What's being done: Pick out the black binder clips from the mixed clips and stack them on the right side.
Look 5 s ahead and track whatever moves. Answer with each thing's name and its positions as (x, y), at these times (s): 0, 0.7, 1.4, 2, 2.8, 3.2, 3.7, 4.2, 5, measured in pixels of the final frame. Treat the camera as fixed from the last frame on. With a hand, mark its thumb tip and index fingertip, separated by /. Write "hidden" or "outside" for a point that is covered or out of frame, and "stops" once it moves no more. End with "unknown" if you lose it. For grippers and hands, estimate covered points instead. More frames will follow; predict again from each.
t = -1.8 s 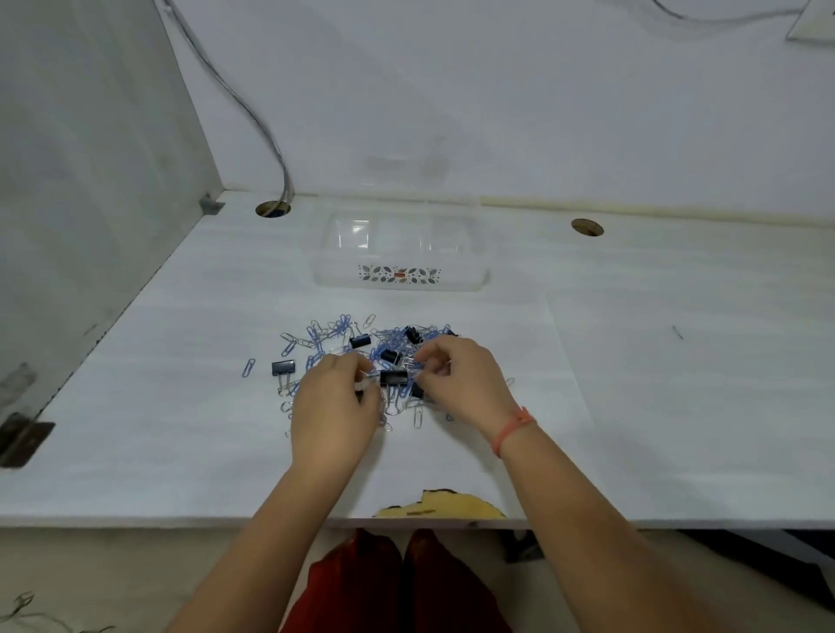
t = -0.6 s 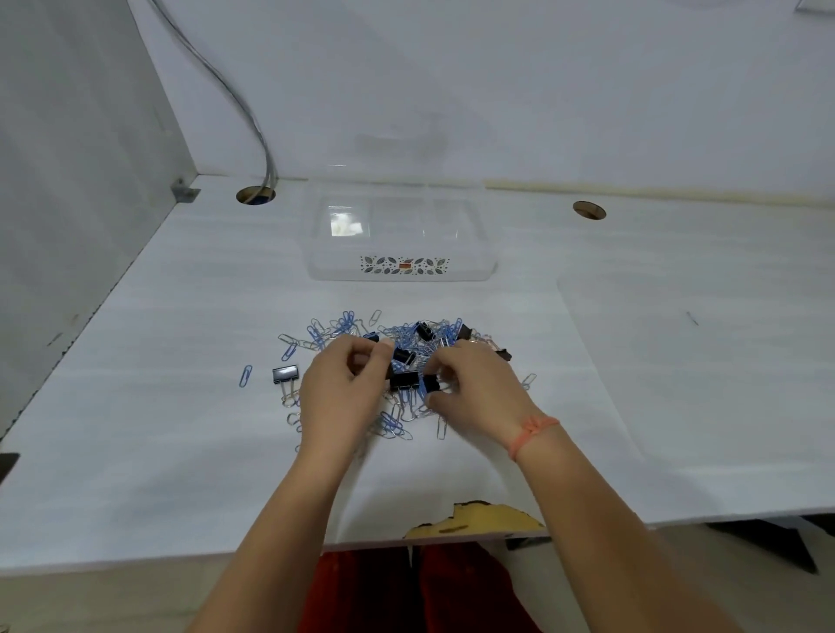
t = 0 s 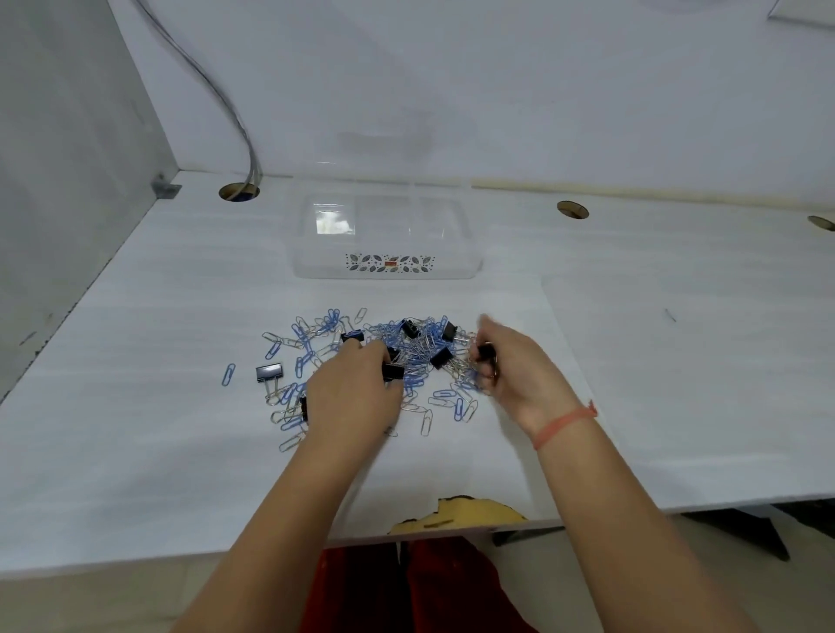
bunch of black binder clips: (485, 355) (471, 341) (490, 362) (487, 352) (487, 349) (501, 335) (522, 315) (584, 427) (555, 433)
left hand: (397, 368)/(386, 356) (382, 371)/(384, 374) (402, 384)/(406, 375) (411, 344)/(427, 337) (466, 333)/(473, 322) (444, 335)/(453, 313) (437, 307)/(437, 306) (550, 385)/(559, 396) (533, 368)/(558, 377)
right hand: (477, 315)/(475, 343) (448, 339)/(440, 328) (476, 324)/(487, 345) (485, 359)/(479, 342) (489, 343)/(484, 349) (470, 349)/(484, 341) (510, 316)/(505, 318) (588, 391)/(574, 395) (587, 387)/(580, 364)

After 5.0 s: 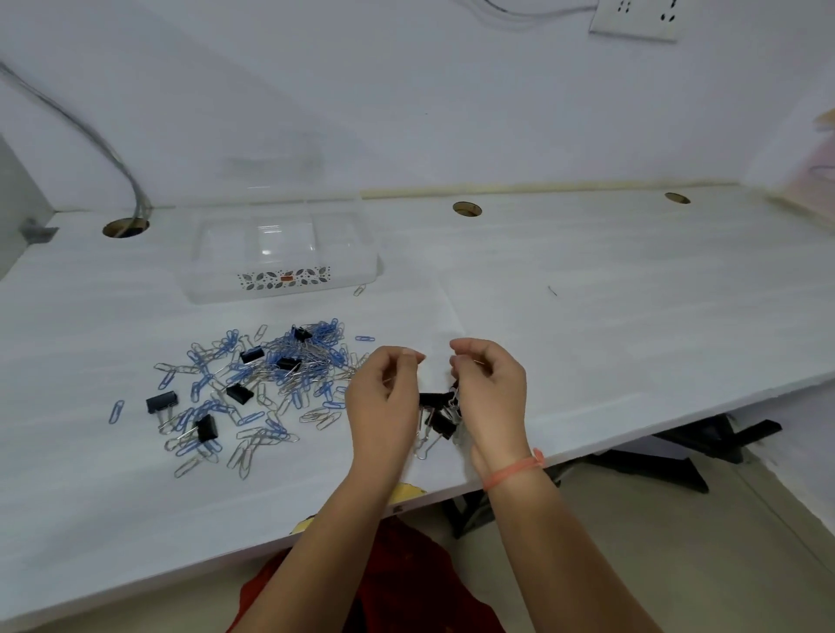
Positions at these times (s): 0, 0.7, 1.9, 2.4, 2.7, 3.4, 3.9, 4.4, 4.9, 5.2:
bunch of black binder clips: (228, 393) (200, 424) (171, 400) (158, 387) (167, 387) (146, 388) (160, 389) (277, 362) (286, 370) (253, 382)
left hand: (406, 352)/(426, 356) (199, 433)/(208, 409) (162, 400)/(159, 396) (150, 380)/(171, 367) (173, 370)/(182, 366) (175, 374)/(189, 374) (180, 384)/(196, 371) (281, 358)/(278, 349) (295, 368)/(276, 362) (258, 381)/(240, 377)
right hand: (461, 362)/(448, 342) (246, 397)/(223, 389) (222, 335)/(241, 363) (237, 352)/(248, 346) (270, 341)/(261, 336) (244, 374)/(231, 361) (249, 354)/(251, 335) (333, 307)/(328, 326) (319, 337)/(293, 327) (304, 348)/(286, 347)

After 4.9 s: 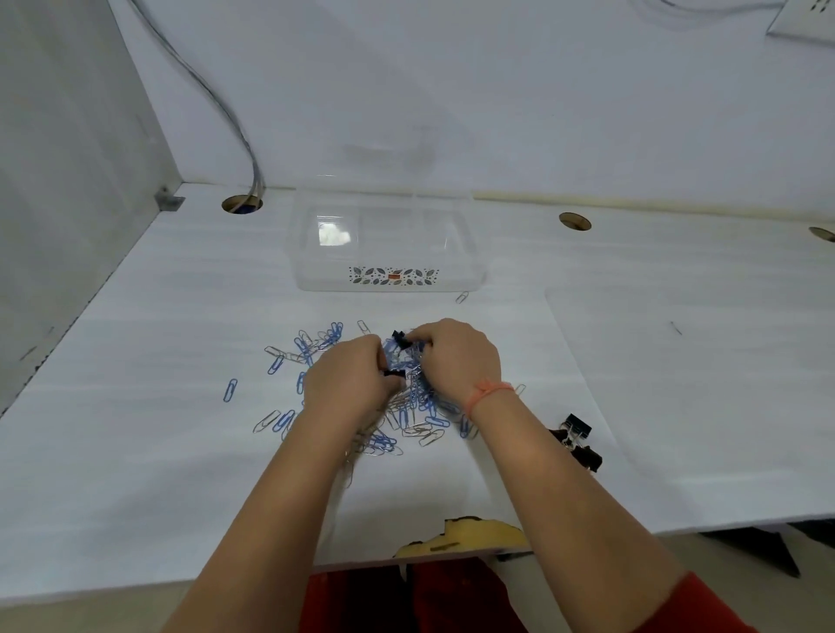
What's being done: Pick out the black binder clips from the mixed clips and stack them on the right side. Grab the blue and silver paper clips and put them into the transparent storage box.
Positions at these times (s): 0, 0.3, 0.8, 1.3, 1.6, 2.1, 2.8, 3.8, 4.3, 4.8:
bunch of black binder clips: (393, 375) (361, 382) (371, 383) (376, 376) (355, 376) (313, 378) (177, 434) (165, 454) stops
left hand: (401, 373)/(383, 364) (365, 381)/(349, 374) (379, 388)/(354, 379) (376, 375)/(356, 377) (353, 382)/(337, 365) (318, 366)/(329, 361) (65, 425)/(115, 407) (214, 399)/(229, 376) (330, 408)/(325, 374) (393, 389)/(404, 376)
right hand: (430, 345)/(401, 329) (415, 355)/(395, 350) (396, 379)/(387, 366) (442, 336)/(425, 334) (442, 327)/(430, 336) (406, 323)/(403, 338) (175, 390)/(165, 398) (286, 413)/(288, 419) (449, 406)/(449, 383) (535, 399)/(519, 382)

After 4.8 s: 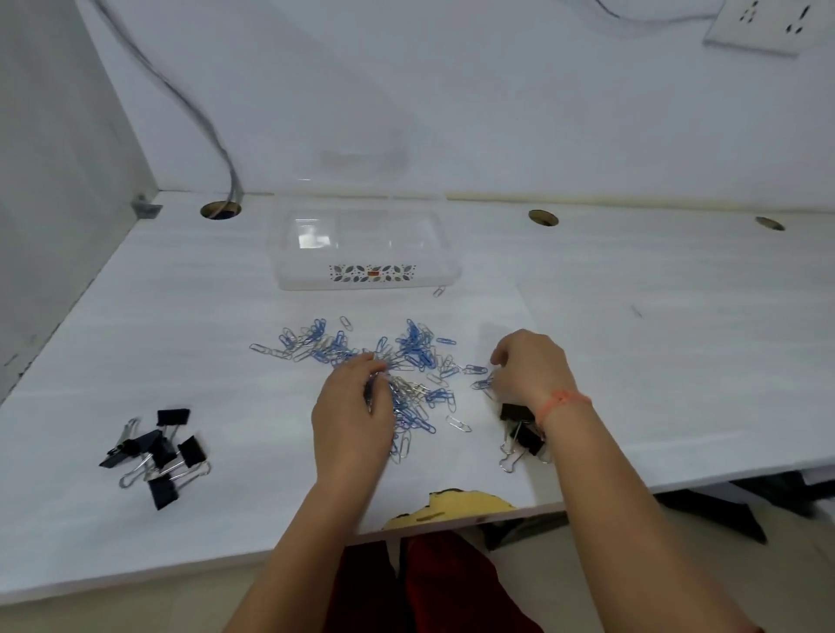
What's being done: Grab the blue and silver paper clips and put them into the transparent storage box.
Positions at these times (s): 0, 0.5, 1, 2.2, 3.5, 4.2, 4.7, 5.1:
large bunch of blue and silver paper clips: (398, 369) (398, 369) (398, 369) (398, 369) (398, 369) (358, 386) (357, 380) (362, 368)
left hand: (377, 374)/(387, 362) (397, 325)/(400, 315) (407, 299)/(413, 288) (323, 333)/(334, 320) (358, 440)/(295, 360) (377, 444)/(334, 340) (339, 449)/(311, 347) (361, 409)/(345, 365)
right hand: (510, 379)/(495, 365) (456, 327)/(445, 309) (451, 314)/(439, 304) (376, 326)/(351, 327) (449, 440)/(432, 386) (389, 439)/(380, 334) (401, 429)/(385, 336) (380, 407)/(361, 353)

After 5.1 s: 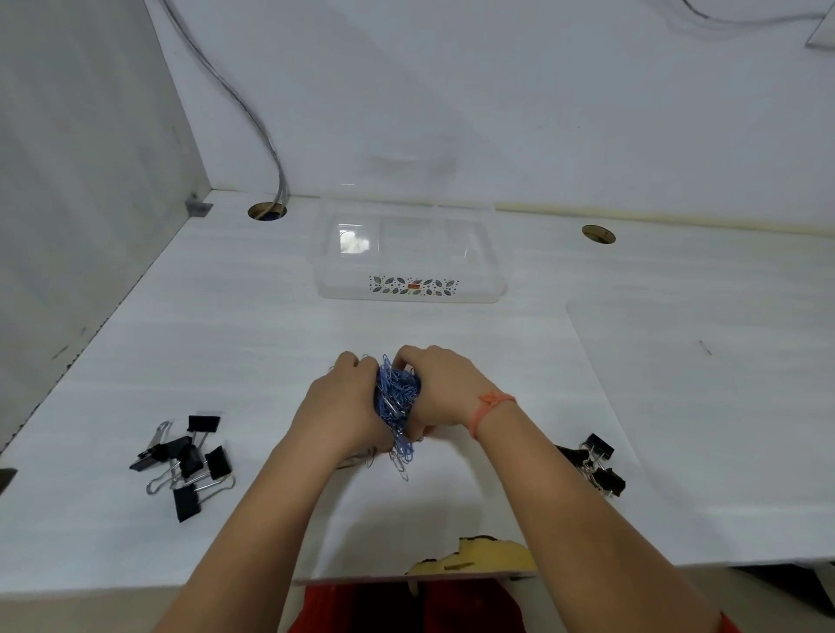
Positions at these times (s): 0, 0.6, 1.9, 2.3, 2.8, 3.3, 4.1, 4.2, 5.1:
large bunch of blue and silver paper clips: (397, 394) (390, 384) (398, 334) (404, 225) (408, 258) (412, 269) stops
left hand: (391, 434)/(377, 385) (384, 414)/(380, 382) (390, 372)/(384, 347) (390, 244)/(392, 226) (405, 241)/(407, 235) (397, 232)/(416, 222) (334, 372)/(353, 342) (336, 364)/(355, 347) (359, 450)/(366, 409)
right hand: (411, 434)/(395, 373) (407, 401)/(391, 373) (415, 363)/(404, 335) (425, 250)/(415, 234) (423, 247)/(420, 243) (442, 234)/(436, 235) (423, 352)/(401, 341) (407, 356)/(380, 343) (390, 491)/(396, 400)

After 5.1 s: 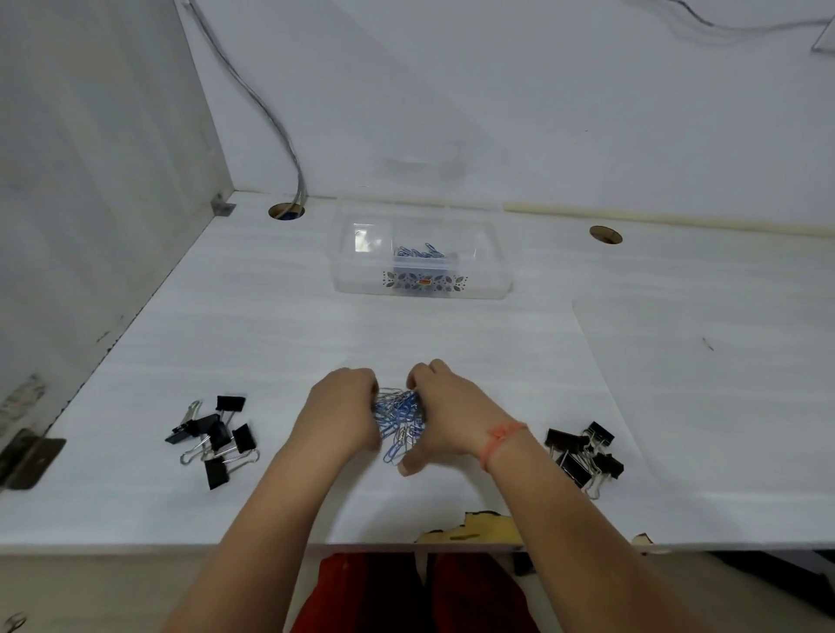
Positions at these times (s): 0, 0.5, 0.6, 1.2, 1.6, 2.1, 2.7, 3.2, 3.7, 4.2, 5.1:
small bunch of blue and silver paper clips: (398, 418) (399, 417) (399, 415) (391, 409) (386, 407) (389, 398) (406, 373) (425, 301) (422, 253) stops
left hand: (373, 430)/(379, 394) (382, 460)/(373, 398) (386, 453)/(380, 394) (377, 427)/(386, 402) (383, 441)/(385, 408) (382, 417)/(384, 404) (386, 405)/(393, 391) (415, 324)/(412, 310) (414, 239)/(416, 238) (406, 232)/(418, 231) (335, 408)/(355, 396)
right hand: (401, 468)/(407, 386) (400, 468)/(412, 380) (396, 462)/(401, 380) (389, 438)/(395, 397) (394, 406)/(391, 399) (399, 402)/(397, 406) (421, 390)/(412, 388) (432, 318)/(430, 312) (432, 233)/(434, 238) (433, 238)/(433, 236) (401, 387)/(376, 382)

